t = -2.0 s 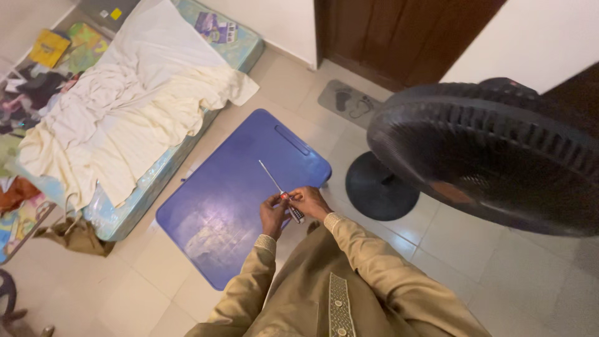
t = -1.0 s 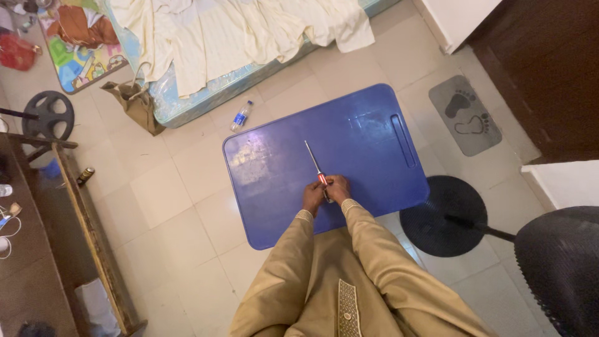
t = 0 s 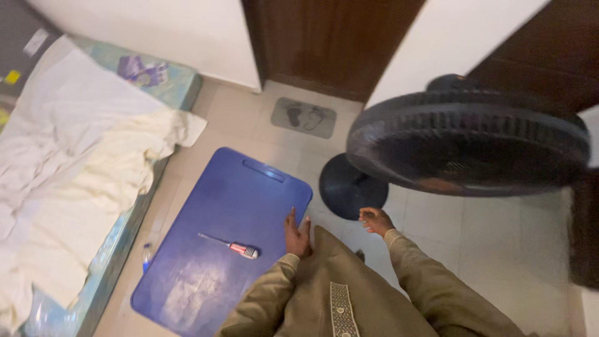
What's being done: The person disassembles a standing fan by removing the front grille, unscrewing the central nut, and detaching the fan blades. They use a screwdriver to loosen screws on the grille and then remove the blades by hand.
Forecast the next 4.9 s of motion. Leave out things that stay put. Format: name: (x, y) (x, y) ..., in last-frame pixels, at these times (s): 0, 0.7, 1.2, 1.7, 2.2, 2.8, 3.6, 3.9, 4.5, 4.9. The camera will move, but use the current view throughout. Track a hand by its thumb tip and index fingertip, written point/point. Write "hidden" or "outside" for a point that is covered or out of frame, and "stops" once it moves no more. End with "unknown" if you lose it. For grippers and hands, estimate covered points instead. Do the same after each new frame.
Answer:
black front fan grille with orange badge: (463, 157) (463, 157) (461, 153) (464, 155) (463, 160) (460, 168) (429, 194) (404, 193) (288, 212) (225, 235)
left hand: (308, 218)/(292, 206) (345, 144)/(337, 128) (351, 134)/(342, 120) (350, 129)/(342, 122) (348, 131)/(338, 124) (350, 136)/(341, 127) (314, 174)/(307, 163) (281, 190)/(280, 178) (179, 259)/(193, 238) (132, 306)/(149, 291)
right hand: (357, 211)/(355, 208) (564, 201)/(566, 188) (531, 187)/(548, 175) (520, 192)/(554, 185) (526, 199)/(564, 192) (517, 204)/(552, 198) (511, 226)/(523, 215) (505, 221)/(524, 201) (375, 196)/(387, 167) (303, 193)/(310, 164)

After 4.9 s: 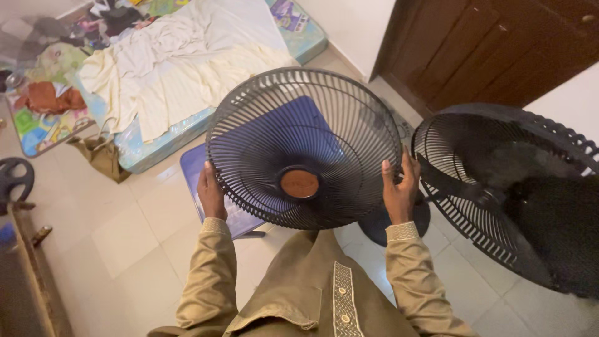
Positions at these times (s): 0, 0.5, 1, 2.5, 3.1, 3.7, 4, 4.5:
screwdriver with red-and-white striped handle: (278, 175) (278, 175) (278, 175) (238, 225) (268, 184) (269, 182) (269, 178) (266, 174)
black front fan grille with orange badge: (302, 155) (309, 166) (322, 169) (280, 182) (269, 179) stops
left hand: (206, 164)/(217, 165) (230, 174)/(229, 178) (227, 176)/(238, 171) (246, 225)/(236, 220) (274, 193)/(264, 190) (274, 185)/(267, 188) (278, 190)/(265, 187) (277, 194)/(265, 187)
right hand: (383, 163)/(403, 146) (375, 152)/(380, 150) (393, 155)/(380, 162) (331, 159)/(334, 174) (281, 176)/(282, 165) (275, 186)/(273, 178) (276, 186)/(277, 175) (284, 192)/(285, 177)

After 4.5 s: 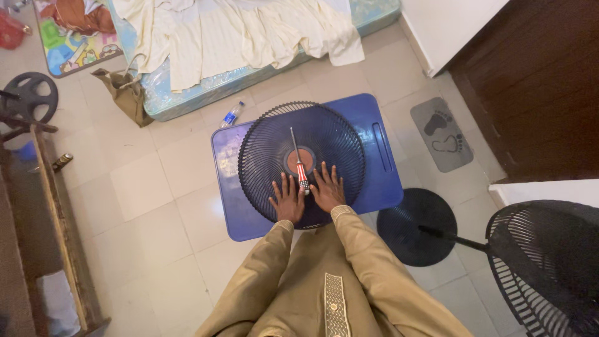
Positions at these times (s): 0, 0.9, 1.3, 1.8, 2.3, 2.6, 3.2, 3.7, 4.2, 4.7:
round black blade nut: (559, 309) (559, 309) (559, 309) (559, 309) (556, 314) (563, 316) (558, 317) (552, 309) (561, 314) (570, 324)
left hand: (303, 188)/(291, 175) (324, 197)/(307, 173) (352, 205)/(342, 175) (425, 264)/(438, 237) (565, 305)/(547, 287) (580, 311)/(556, 294) (558, 296)/(535, 291) (543, 283)/(531, 286) (538, 287)/(535, 299) (563, 325)/(553, 313)
right hand: (311, 187)/(315, 169) (346, 200)/(357, 186) (393, 238)/(409, 231) (455, 293)/(460, 292) (543, 300)/(529, 304) (551, 306)/(540, 298) (565, 325)/(540, 307) (553, 312)/(534, 301) (555, 320)/(554, 319) (548, 321)/(539, 303)

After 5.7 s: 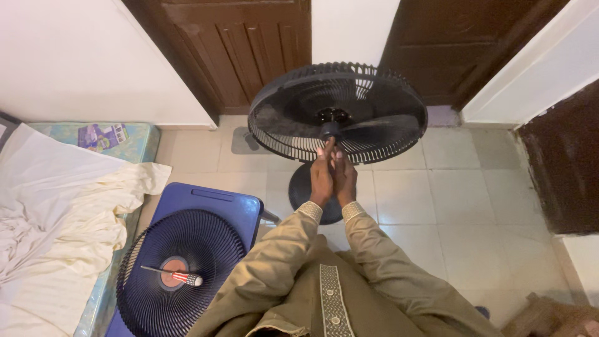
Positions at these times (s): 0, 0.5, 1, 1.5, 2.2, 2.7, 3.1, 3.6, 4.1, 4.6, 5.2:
left hand: (319, 152)/(332, 140) (308, 150)/(327, 144) (320, 153)/(331, 142) (309, 151)/(325, 143) (304, 151)/(319, 143) (315, 151)/(326, 141) (305, 151)/(312, 139) (306, 150)/(316, 144) (311, 148)/(325, 143) stops
right hand: (339, 153)/(337, 145) (328, 155)/(333, 141) (346, 151)/(334, 146) (331, 155)/(335, 141) (338, 154)/(341, 144) (337, 154)/(339, 144) (334, 146)/(337, 147) stops

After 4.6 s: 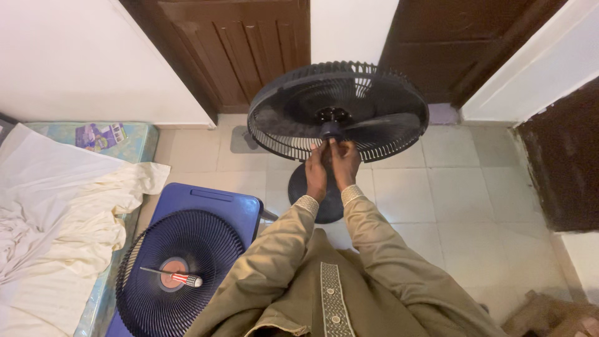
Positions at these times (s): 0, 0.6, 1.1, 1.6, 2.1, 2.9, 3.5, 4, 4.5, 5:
round black blade nut: (330, 139) (331, 139) (329, 150) (338, 157) (336, 166) (329, 169) (332, 169) (330, 162) hidden hidden
left hand: (312, 146)/(327, 142) (308, 148)/(325, 144) (317, 156)/(321, 147) (331, 163)/(329, 146) (338, 177)/(333, 161) (321, 171)/(329, 174) (321, 176)/(319, 162) (325, 180)/(322, 168) (278, 181)/(298, 173) (256, 192)/(276, 181)
right hand: (332, 140)/(337, 145) (333, 141)/(332, 146) (328, 158)/(328, 152) (338, 168)/(340, 149) (355, 166)/(342, 158) (344, 170)/(339, 168) (344, 173)/(342, 161) (339, 182)/(338, 177) (350, 181)/(342, 177) (355, 186)/(345, 184)

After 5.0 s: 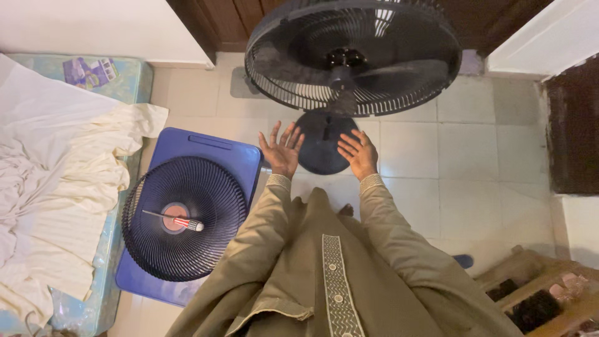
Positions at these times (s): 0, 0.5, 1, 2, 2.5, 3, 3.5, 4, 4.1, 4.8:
round black blade nut: hidden hidden hidden hidden (241, 242) (241, 242) (246, 253) (309, 200) (326, 195) (448, 274)
left hand: (258, 134)/(279, 123) (256, 158)/(276, 147) (258, 202)/(274, 197) (255, 217)/(252, 215) (259, 217)/(252, 217) (265, 232)/(258, 231) (238, 245)/(231, 250) (304, 198)/(305, 196) (318, 190)/(321, 188) (412, 243)/(395, 214)
right hand: (363, 133)/(353, 131) (355, 145)/(344, 144) (352, 179)/(342, 179) (347, 226)/(338, 225) (332, 207)/(325, 207) (325, 196)/(318, 196) (334, 189)/(328, 190) (332, 191)/(326, 190) (339, 191)/(332, 186) (419, 229)/(412, 209)

